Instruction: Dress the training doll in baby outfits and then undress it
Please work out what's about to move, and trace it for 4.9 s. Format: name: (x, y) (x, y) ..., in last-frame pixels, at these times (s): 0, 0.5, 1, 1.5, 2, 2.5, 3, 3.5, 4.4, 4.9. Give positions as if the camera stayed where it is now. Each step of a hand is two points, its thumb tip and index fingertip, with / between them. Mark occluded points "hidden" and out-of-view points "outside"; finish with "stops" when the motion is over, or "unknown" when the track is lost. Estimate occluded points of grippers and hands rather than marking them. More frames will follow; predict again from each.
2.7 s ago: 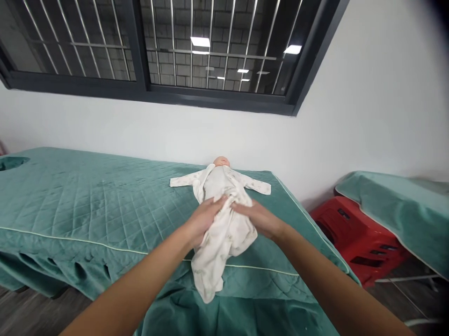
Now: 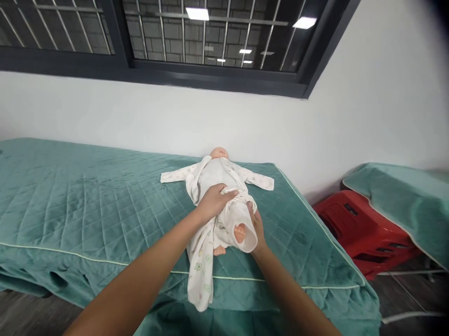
white printed baby pants: (220, 229) (220, 219) (216, 220) (212, 218) (213, 219) (212, 223) (213, 219) (216, 219) (219, 220) (222, 232)
left hand: (241, 190)/(231, 197) (237, 182)/(231, 187) (210, 191)/(210, 186) (206, 188)/(207, 186) (214, 204)/(216, 198) (204, 186)/(204, 191) (209, 194)/(208, 191) (209, 192)/(209, 191) (210, 193)/(208, 194) (212, 212)/(215, 215)
right hand: (249, 203)/(240, 199) (245, 190)/(240, 187) (236, 199)/(237, 193) (207, 193)/(213, 194) (221, 192)/(222, 189) (207, 205)/(202, 202) (210, 190)/(205, 190) (213, 192)/(208, 190) (214, 206)/(203, 200) (212, 213)/(212, 209)

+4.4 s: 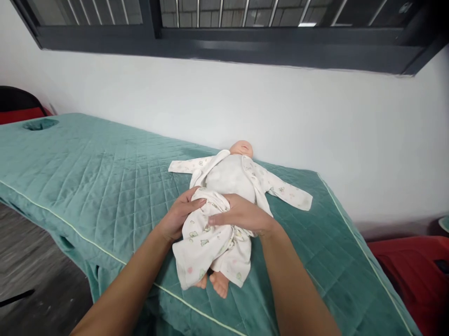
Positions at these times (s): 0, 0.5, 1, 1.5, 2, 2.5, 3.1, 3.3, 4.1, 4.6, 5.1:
white printed baby pants: (212, 241) (211, 262) (213, 272) (212, 271) (214, 266) (212, 263) (216, 263) (217, 264) (214, 265) (216, 268) (213, 258)
left hand: (208, 200)/(208, 200) (199, 231)/(208, 233) (187, 285)/(187, 280) (195, 265)/(195, 268) (192, 244)/(189, 242) (191, 229)/(187, 225) (196, 253)/(196, 245) (189, 237)/(188, 236) (183, 246)/(181, 250) (197, 257)/(212, 254) (188, 223)/(189, 234)
right hand: (209, 220)/(200, 207) (206, 229)/(209, 221) (211, 243)/(207, 237) (208, 244)/(214, 240) (213, 246)/(216, 233) (212, 245)/(213, 230) (214, 238)/(217, 225) (218, 237)/(217, 225) (212, 240)/(217, 228) (209, 234)/(217, 227) (210, 238)/(221, 227)

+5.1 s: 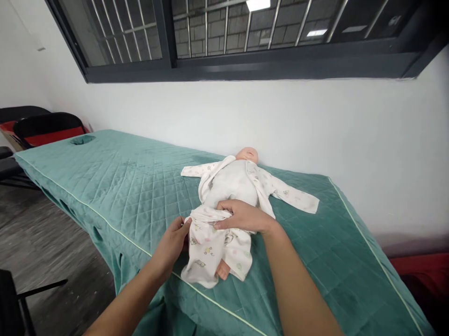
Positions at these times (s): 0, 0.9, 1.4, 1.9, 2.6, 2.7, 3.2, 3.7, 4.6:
left hand: (195, 216)/(196, 227) (204, 236)/(200, 252) (198, 216)/(196, 227) (196, 228)/(189, 244) (207, 240)/(205, 246) (205, 236)/(202, 244) (199, 238)/(196, 239) (206, 250)/(197, 237) (186, 239)/(189, 226)
right hand: (212, 226)/(223, 220) (216, 210)/(222, 213) (209, 225)/(216, 220) (219, 221)/(217, 222) (210, 227)/(214, 221) (209, 236)/(216, 228) (215, 232)/(217, 229) (214, 231)/(214, 228) (212, 221)/(214, 217)

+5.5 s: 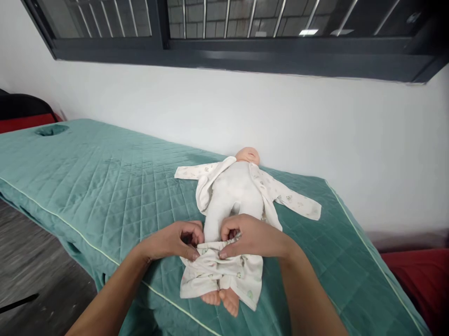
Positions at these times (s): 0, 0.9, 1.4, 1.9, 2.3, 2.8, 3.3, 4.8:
white printed baby pants: (221, 273) (221, 246) (220, 241) (220, 245) (220, 240) (224, 242) stops
left hand: (200, 261)/(200, 247) (208, 195)/(203, 199) (207, 196)/(205, 201) (235, 196)/(234, 193) (233, 185)/(228, 186) (219, 182)/(215, 183) (209, 201)/(212, 193) (208, 173)/(207, 172)
right hand: (221, 258)/(227, 246) (239, 206)/(234, 202) (253, 195)/(257, 195) (244, 195)/(244, 197) (245, 192)/(246, 195) (258, 198)/(261, 199) (260, 213)/(262, 214) (278, 202)/(279, 200)

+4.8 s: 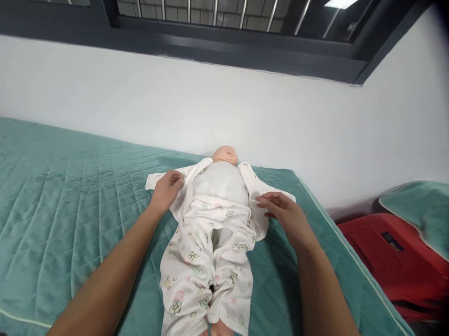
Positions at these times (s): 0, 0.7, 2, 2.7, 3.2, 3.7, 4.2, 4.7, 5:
white printed baby pants: (210, 259) (210, 259) (210, 259) (211, 243) (210, 250) (209, 251) (210, 252) (211, 249) (215, 247)
right hand: (260, 202)/(260, 200) (264, 197)/(269, 204) (235, 213)/(241, 208) (238, 182)/(247, 191) (246, 192)/(248, 197) (247, 208)/(246, 203) (246, 208)/(246, 203) (246, 206)/(242, 199) (244, 203)/(244, 198)

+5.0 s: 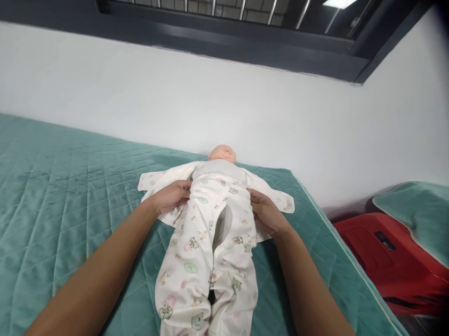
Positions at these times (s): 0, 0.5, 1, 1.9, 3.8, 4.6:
left hand: (198, 198)/(201, 195) (195, 192)/(197, 197) (203, 184)/(204, 185) (208, 193)/(203, 194) unknown
right hand: (242, 205)/(242, 199) (245, 203)/(244, 203) (240, 192)/(242, 193) (238, 197)/(244, 203) (249, 205)/(246, 200) (245, 199)/(245, 201)

